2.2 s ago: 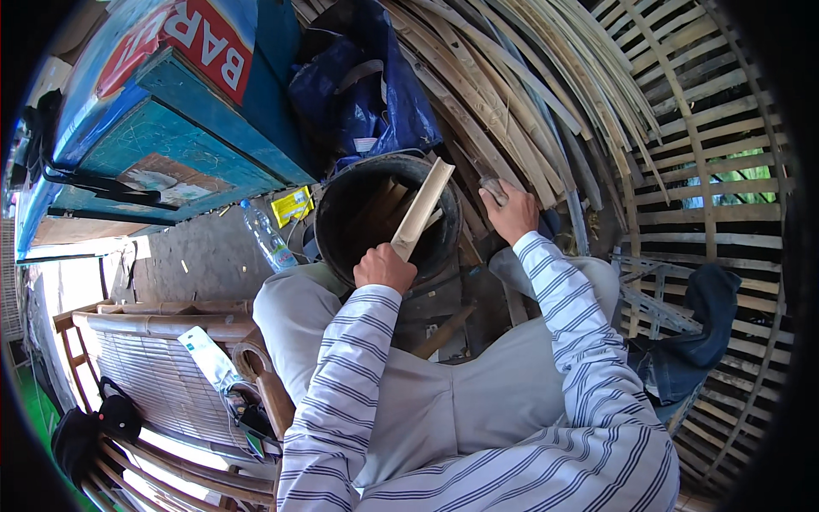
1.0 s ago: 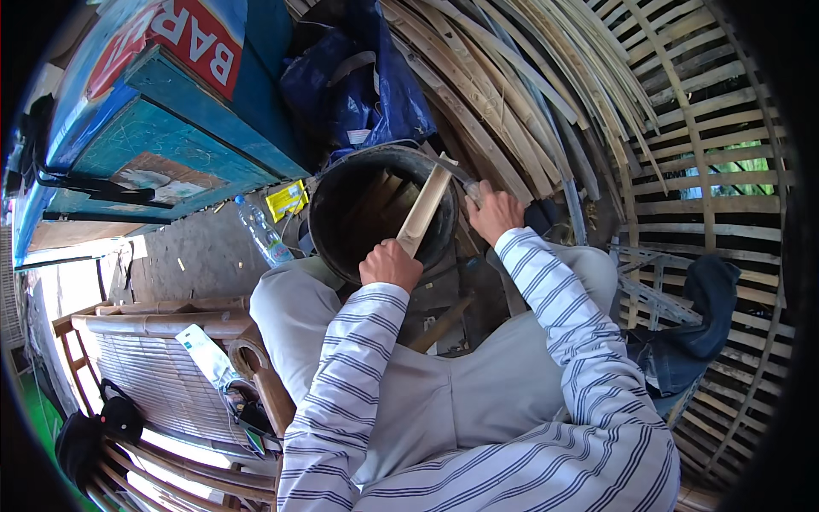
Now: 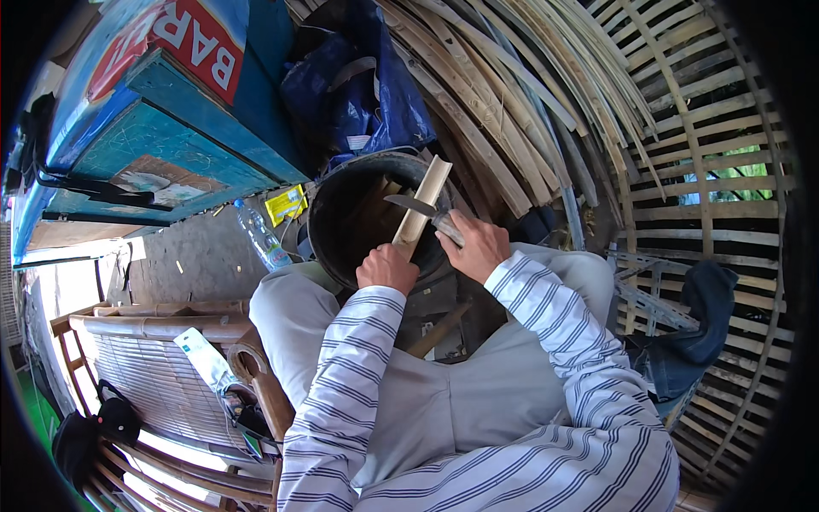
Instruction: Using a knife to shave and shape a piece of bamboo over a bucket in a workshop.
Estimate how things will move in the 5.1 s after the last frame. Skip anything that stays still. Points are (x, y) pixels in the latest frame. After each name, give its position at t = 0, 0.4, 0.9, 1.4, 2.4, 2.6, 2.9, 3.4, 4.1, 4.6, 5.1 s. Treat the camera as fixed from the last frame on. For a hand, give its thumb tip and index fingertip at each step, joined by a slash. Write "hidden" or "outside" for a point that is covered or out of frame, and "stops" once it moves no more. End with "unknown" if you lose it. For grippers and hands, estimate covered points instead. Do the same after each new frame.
curved knife with wooden handle: (434, 215) (500, 190) (440, 218) (440, 234) (493, 190) (489, 191) (437, 226) (460, 202) (468, 171) (465, 171) (448, 173)
short split bamboo piece: (418, 212) (415, 215) (416, 205) (420, 209) (432, 222) (419, 218) (426, 215) (416, 210) (413, 195) (431, 190) (415, 191)
left hand: (403, 267)/(389, 258) (400, 270)/(385, 260) (405, 262)/(389, 253) (404, 265)/(389, 257) (407, 271)/(394, 262) (402, 270)/(388, 261) (405, 267)/(392, 261) (398, 263)/(383, 254) (416, 227)/(411, 232) (436, 244)/(433, 229) (415, 220)/(409, 211)
right hand: (446, 234)/(456, 213) (495, 196)/(509, 190) (452, 233)/(464, 213) (451, 250)/(459, 225) (490, 206)/(503, 197) (488, 200)/(502, 190) (453, 240)/(463, 215) (466, 221)/(479, 204) (459, 189)/(465, 203) (436, 212)/(442, 202) (433, 226)/(441, 210)

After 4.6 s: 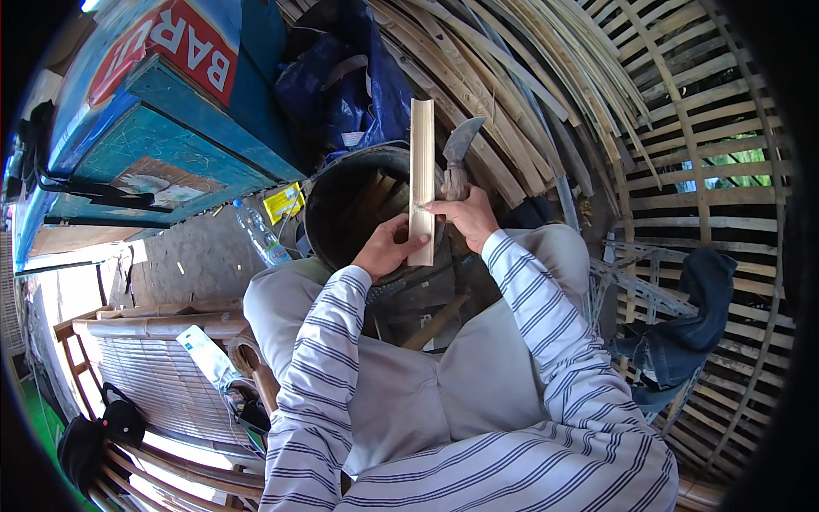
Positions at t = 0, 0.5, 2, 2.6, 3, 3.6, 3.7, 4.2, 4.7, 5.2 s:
curved knife with wooden handle: (456, 164) (438, 166) (407, 177) (394, 173) (381, 182) (383, 178) (380, 181) (390, 178) (399, 184) (397, 181)
short split bamboo piece: (422, 183) (407, 185) (358, 169) (364, 164) (349, 164) (345, 165) (346, 164) (344, 164) (347, 163) (359, 165)
left hand: (429, 235)/(426, 222) (407, 212)/(402, 204) (319, 165)/(334, 171) (340, 154)/(348, 167) (323, 152)/(328, 168) (316, 154)/(322, 169) (314, 154)/(320, 168) (313, 152)/(320, 166) (321, 147)/(326, 163) (341, 146)/(347, 162)
right hand: (428, 204)/(434, 195) (426, 218)/(433, 203) (410, 200)/(424, 194) (393, 188)/(405, 192) (388, 201)/(401, 197) (387, 198)/(401, 200) (384, 200)/(398, 201) (388, 200)/(395, 200) (412, 215)/(421, 186) (404, 206)/(416, 183)

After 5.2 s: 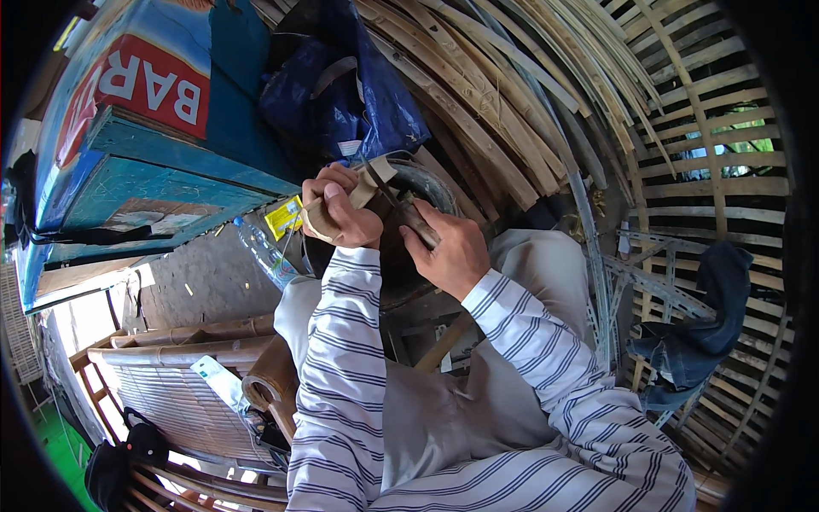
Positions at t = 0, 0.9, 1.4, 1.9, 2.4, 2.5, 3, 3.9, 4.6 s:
curved knife with wooden handle: (398, 204) (390, 202) (390, 202) (396, 201) (395, 193) (393, 192) (395, 191) (376, 197) (381, 197)
left hand: (329, 178)/(339, 193) (338, 182)/(343, 194) (341, 185)/(346, 196) (340, 184)/(345, 196) (345, 187)/(348, 198) (344, 186)/(346, 198) (342, 188)/(343, 200) (339, 192)/(336, 204) (331, 194)/(332, 205)
right hand: (408, 231)/(420, 204) (406, 229)/(416, 200) (405, 232)/(413, 200) (404, 228)/(413, 197) (401, 222)/(411, 192) (401, 222)/(409, 191) (399, 220)/(410, 191) (388, 225)/(398, 189) (399, 225)/(406, 193)

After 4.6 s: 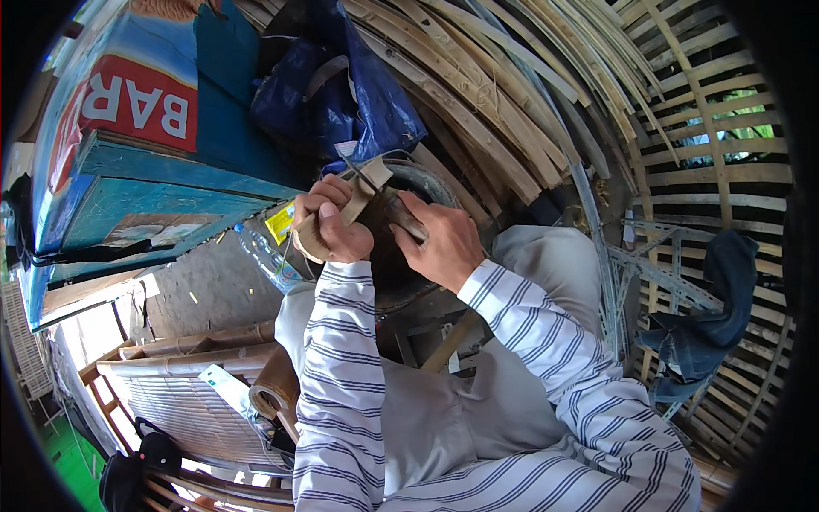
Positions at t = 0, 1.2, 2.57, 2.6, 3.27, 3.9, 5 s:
curved knife with wooden handle: (383, 197) (386, 197) (398, 190) (393, 192) (395, 189) (458, 145) (514, 152)
short split bamboo piece: (348, 202) (353, 202) (350, 202) (350, 203) (344, 202) (301, 188) hidden
left hand: (330, 198)/(332, 209) (332, 197)/(330, 209) (339, 197)/(336, 208) (339, 198)/(336, 210) (323, 199)/(328, 208) (274, 175)/(254, 179) (354, 211)/(352, 214)
right hand: (402, 226)/(408, 192) (399, 224)/(406, 189) (410, 215)/(419, 187) (407, 216)/(415, 188) (408, 215)/(417, 186) (465, 167)/(478, 152) (516, 169)/(512, 170)

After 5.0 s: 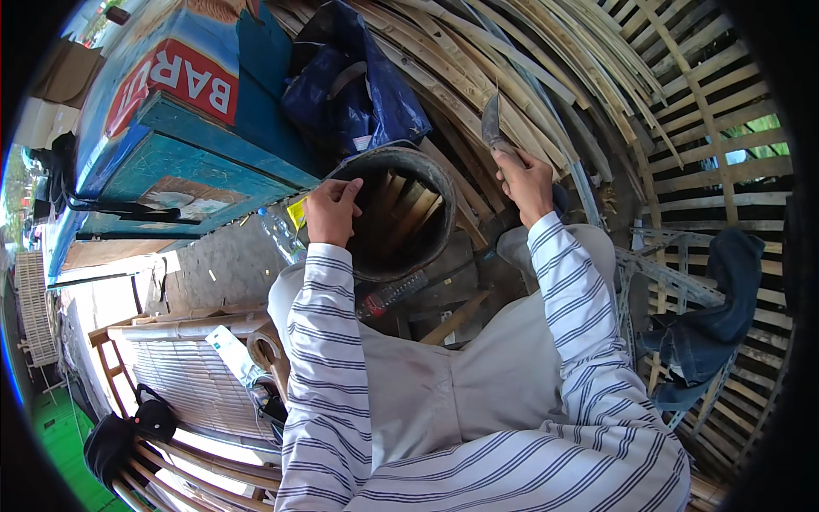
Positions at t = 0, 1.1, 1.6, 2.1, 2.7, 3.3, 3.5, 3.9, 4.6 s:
curved knife with wooden handle: (495, 138) (349, 245) (339, 251) (327, 258) (324, 279) (331, 271) (348, 262) (348, 249) (352, 229)
short split bamboo piece with node end: hidden hidden (506, 373) (492, 364) (492, 363) (563, 328) (595, 308) (671, 251) (402, 193)
left hand: (356, 186)/(355, 190) (354, 234)/(356, 238) (350, 237)/(352, 244) (331, 245)/(333, 252) (327, 266)/(331, 272) (353, 256)/(353, 262) (358, 249)/(361, 256) (359, 236)/(363, 240) (362, 222)/(364, 229)
right hand: (496, 152)/(495, 155) (559, 309)/(557, 312) (528, 375)/(530, 378) (490, 397)/(513, 378) (496, 392)/(509, 372) (510, 390)/(520, 385) (530, 381)/(540, 379) (639, 293)/(651, 289) (411, 238)/(433, 224)

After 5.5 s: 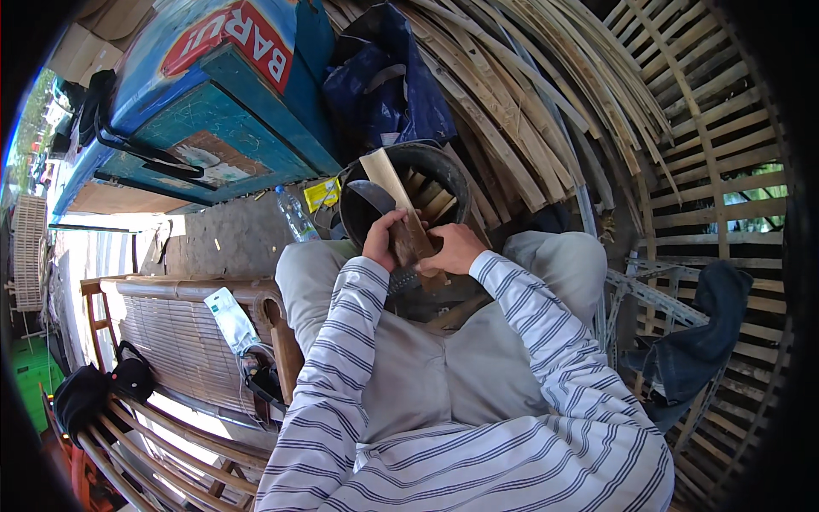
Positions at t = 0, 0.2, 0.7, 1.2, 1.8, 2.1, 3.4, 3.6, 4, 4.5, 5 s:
curved knife with wooden handle: (390, 220) (389, 219) (402, 216) (509, 199) (459, 203) (452, 221) (457, 208) (455, 207) (452, 218) (443, 223) (450, 220)
short split bamboo piece with node end: (403, 215) (399, 216) (404, 201) (400, 211) (404, 204) (407, 201) (420, 207) (414, 207) (415, 219) (413, 232) (421, 238)
left hand: (401, 211)/(412, 214) (399, 210)/(411, 212) (408, 209)/(419, 216) (413, 208)/(414, 190) (420, 212)/(404, 173) (415, 197)/(381, 173) (428, 221)/(432, 215) (426, 220)/(430, 218) (417, 222)/(427, 230) (405, 222)/(414, 232) (402, 214)/(408, 223)
right hand: (421, 265)/(433, 240) (411, 261)/(426, 226) (409, 258)/(425, 228) (485, 236)/(486, 232) (439, 224)/(433, 227) (438, 239)/(418, 244) (440, 215)/(430, 222) (438, 218)/(429, 225) (433, 227)/(424, 235) (425, 238)/(416, 247) (435, 236)/(423, 248)

